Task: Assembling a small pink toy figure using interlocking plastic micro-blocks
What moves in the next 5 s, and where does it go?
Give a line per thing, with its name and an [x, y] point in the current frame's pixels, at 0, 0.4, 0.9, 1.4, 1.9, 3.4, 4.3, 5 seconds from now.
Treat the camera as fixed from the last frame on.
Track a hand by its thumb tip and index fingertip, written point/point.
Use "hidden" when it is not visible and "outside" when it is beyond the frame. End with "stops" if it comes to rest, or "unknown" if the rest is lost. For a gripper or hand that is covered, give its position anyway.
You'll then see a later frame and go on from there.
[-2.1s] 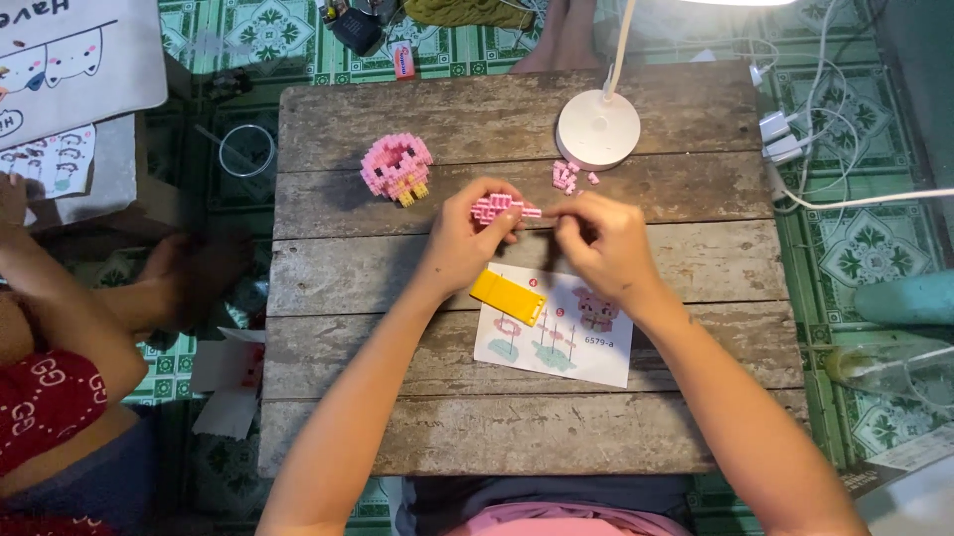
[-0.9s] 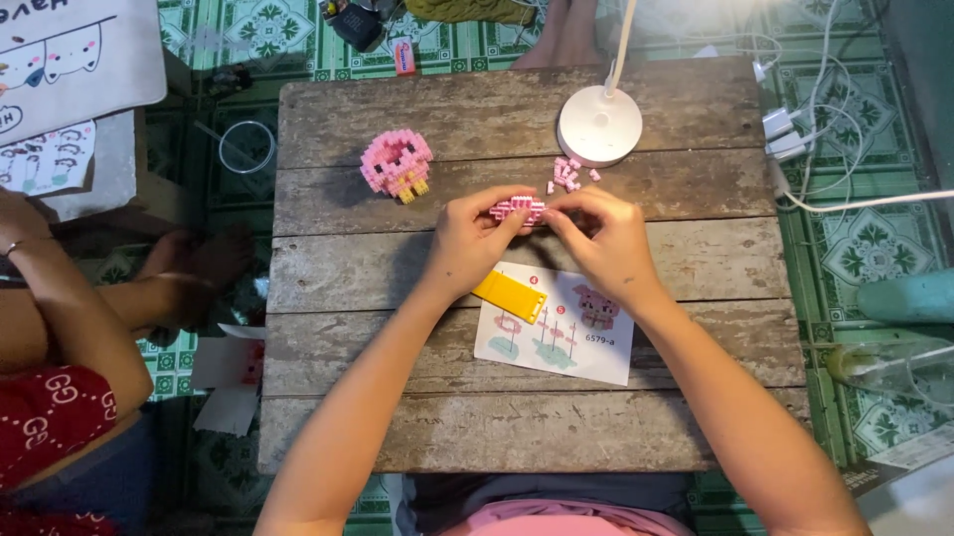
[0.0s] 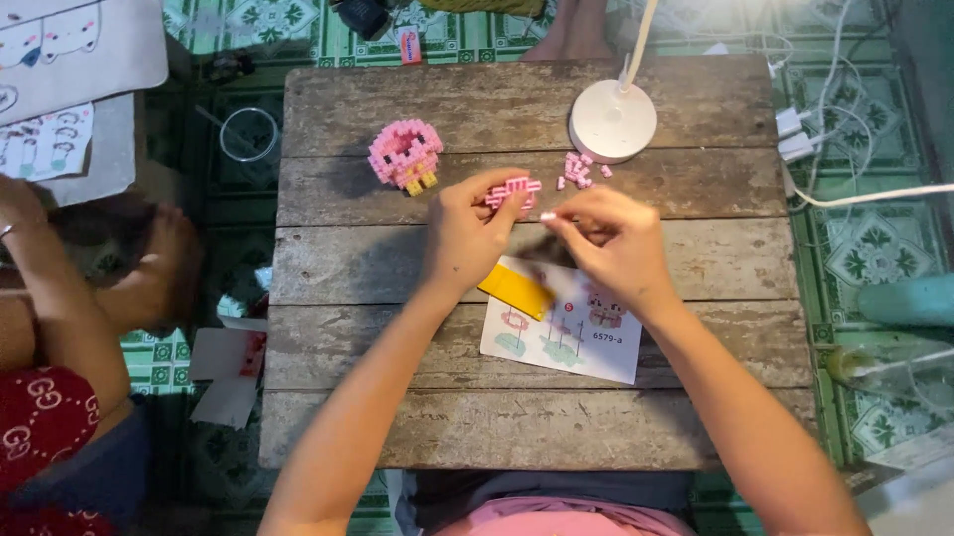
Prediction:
pink micro-block assembly: [513, 194] [510, 206] [521, 223] [515, 220] [517, 213] [542, 206] [545, 210] [548, 212]
left hand: [523, 195]/[527, 173] [523, 209]/[541, 190] [546, 216]/[548, 210] [544, 218]/[552, 210] [529, 209]/[549, 193] [537, 210]/[544, 188] [548, 210]/[554, 195] [551, 214]/[554, 194]
right hand: [546, 220]/[549, 215] [565, 203]/[559, 200] [554, 213]/[551, 209] [559, 221]/[550, 203] [576, 192]/[580, 174] [552, 209]/[553, 195] [557, 209]/[561, 200] [558, 218]/[563, 212]

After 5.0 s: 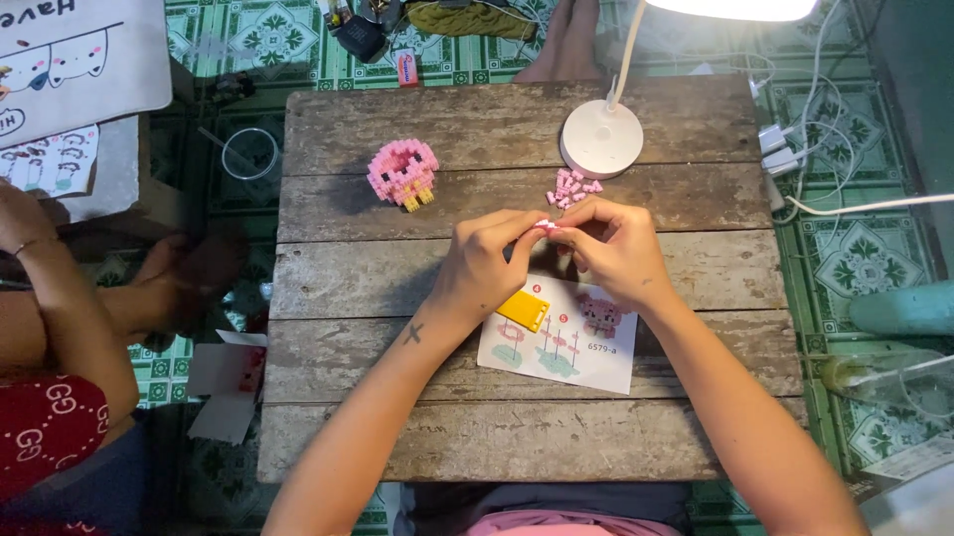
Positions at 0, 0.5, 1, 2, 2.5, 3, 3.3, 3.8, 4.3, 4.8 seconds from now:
pink micro-block assembly: [543, 226] [506, 209] [523, 239] [531, 224] [544, 231] [519, 216] [525, 218] [523, 217] [513, 233] [514, 235]
left hand: [545, 229]/[548, 209] [513, 208]/[517, 192] [543, 234]/[550, 223] [534, 224]/[545, 196] [541, 231]/[554, 206] [528, 218]/[536, 193] [523, 222]/[523, 203] [522, 218]/[521, 206] [543, 225]/[548, 216] [542, 225]/[544, 218]
right hand: [552, 232]/[557, 226] [558, 223]/[564, 214] [553, 233]/[554, 223] [551, 224]/[551, 215] [550, 236]/[551, 231] [548, 238]/[553, 234] [562, 217]/[562, 199] [528, 253]/[533, 241] [553, 222]/[559, 208] [552, 226]/[552, 214]

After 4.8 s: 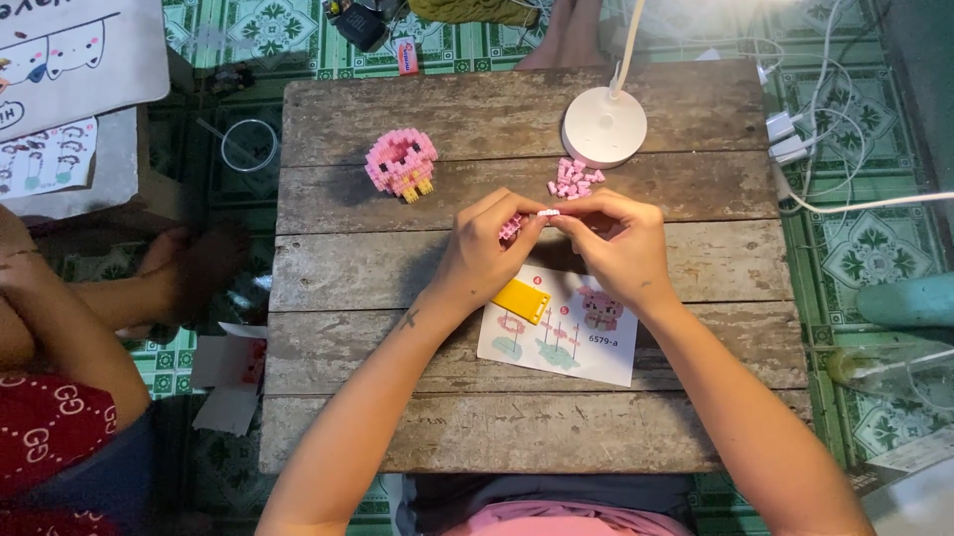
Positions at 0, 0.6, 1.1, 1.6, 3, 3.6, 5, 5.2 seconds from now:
pink micro-block assembly: [514, 226] [510, 230] [515, 231] [509, 226] [515, 212] [527, 216] [548, 209] [544, 215]
left hand: [543, 215]/[545, 209] [542, 221]/[541, 216] [545, 224]/[542, 222] [540, 220]/[543, 216] [516, 215]/[541, 182] [539, 221]/[541, 187] [539, 233]/[546, 199] [544, 217]/[551, 199]
right hand: [553, 217]/[553, 204] [551, 219]/[546, 207] [557, 221]/[548, 215] [560, 219]/[553, 208] [583, 187]/[580, 176] [553, 209]/[553, 192] [565, 205]/[565, 194] [564, 211]/[564, 203]

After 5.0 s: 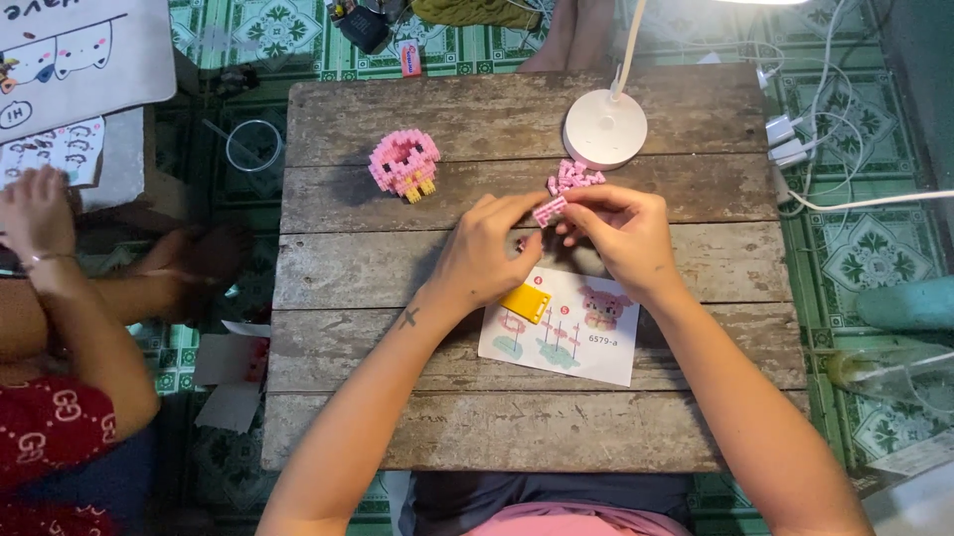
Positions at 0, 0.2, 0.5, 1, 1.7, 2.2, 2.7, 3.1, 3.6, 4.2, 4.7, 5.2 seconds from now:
pink micro-block assembly: [549, 210] [545, 215] [544, 215] [537, 212] [538, 212] [541, 212] [529, 201] [541, 211] [540, 213] [551, 223] stops
left hand: [540, 233]/[546, 199] [545, 217]/[552, 200] [543, 219]/[546, 203] [535, 215]/[534, 194] [536, 213]/[533, 183] [541, 218]/[535, 198] [535, 206]/[526, 185] [540, 214]/[542, 196] [529, 204]/[533, 194] [547, 216]/[545, 205] [554, 225]/[558, 212] [549, 219]/[563, 211]
right hand: [565, 205]/[565, 195] [564, 212]/[564, 204] [559, 216]/[556, 213] [564, 204]/[561, 189] [549, 225]/[552, 224] [547, 216]/[552, 199] [552, 218]/[551, 208] [547, 218]/[547, 213] [561, 210]/[561, 187] [559, 225]/[561, 212] [573, 222]/[571, 212] [574, 199]/[573, 183]

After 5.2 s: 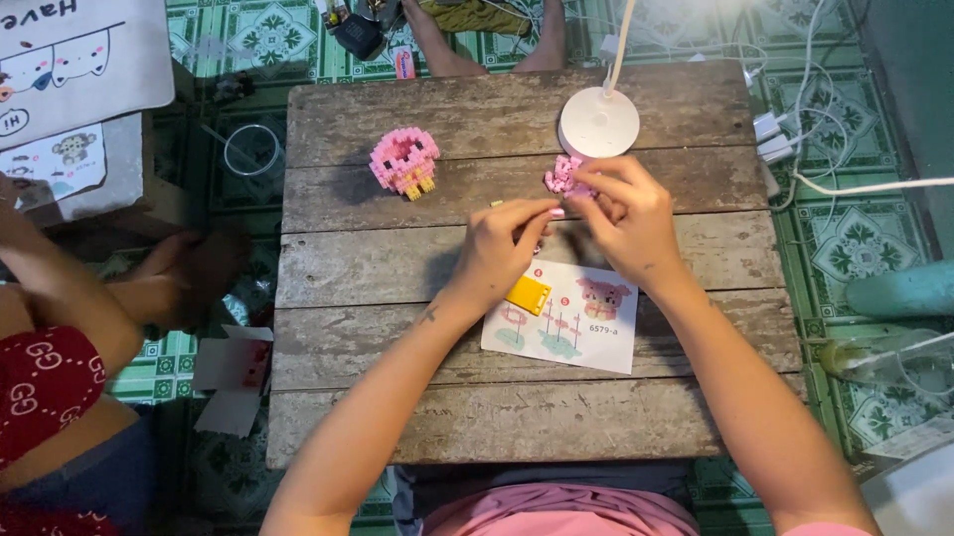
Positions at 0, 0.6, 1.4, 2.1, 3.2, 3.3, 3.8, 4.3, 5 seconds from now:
small pink micro-block chunk: [537, 249] [533, 243] [528, 237] [544, 208] [537, 200] [535, 199] [545, 203] [550, 206] [549, 197]
left hand: [548, 213]/[562, 205] [551, 206]/[560, 198] [524, 197]/[532, 191] [547, 213]/[547, 195] [535, 205]/[539, 186] [534, 204]/[540, 182] [541, 207]/[545, 190] [546, 211]/[548, 195] [545, 204]/[550, 186]
right hand: [572, 193]/[570, 177] [558, 211]/[561, 207] [534, 255]/[540, 233] [554, 218]/[560, 199] [538, 239]/[534, 235] [547, 222]/[541, 216] [552, 210]/[551, 198] [553, 211]/[553, 205] [549, 202]/[550, 191]

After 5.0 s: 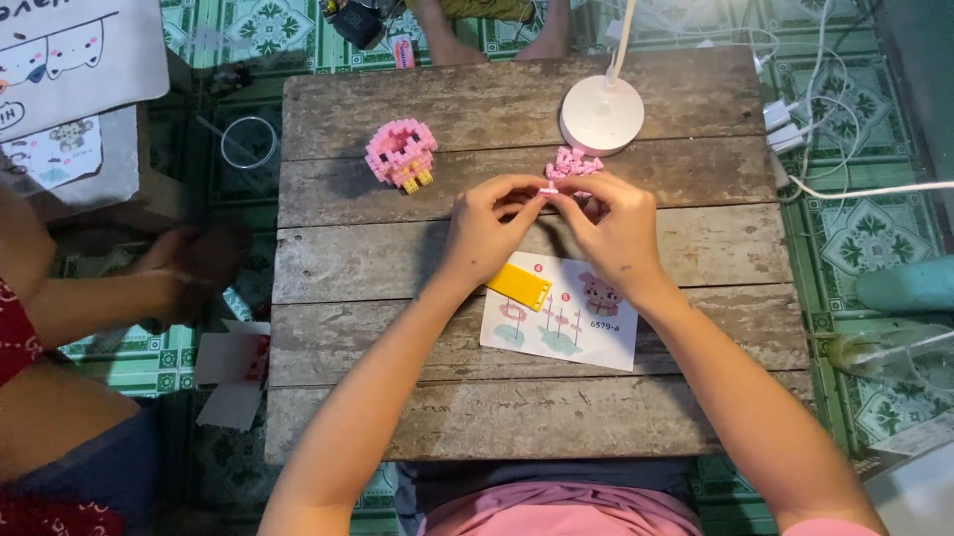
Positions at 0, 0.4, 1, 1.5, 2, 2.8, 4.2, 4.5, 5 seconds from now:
left hand: [545, 197]/[550, 179] [544, 197]/[548, 180] [533, 194]/[540, 170] [533, 190]/[536, 172] [542, 201]/[544, 182] [548, 205]/[547, 192] [416, 142]/[440, 151] [483, 211]/[501, 199] [464, 163]/[475, 150]
right hand: [549, 195]/[550, 184] [553, 197]/[550, 189] [544, 199]/[551, 173] [553, 194]/[556, 166] [550, 199]/[549, 187] [553, 200]/[550, 187] [524, 229]/[518, 203] [532, 239]/[520, 212] [532, 242]/[519, 219]

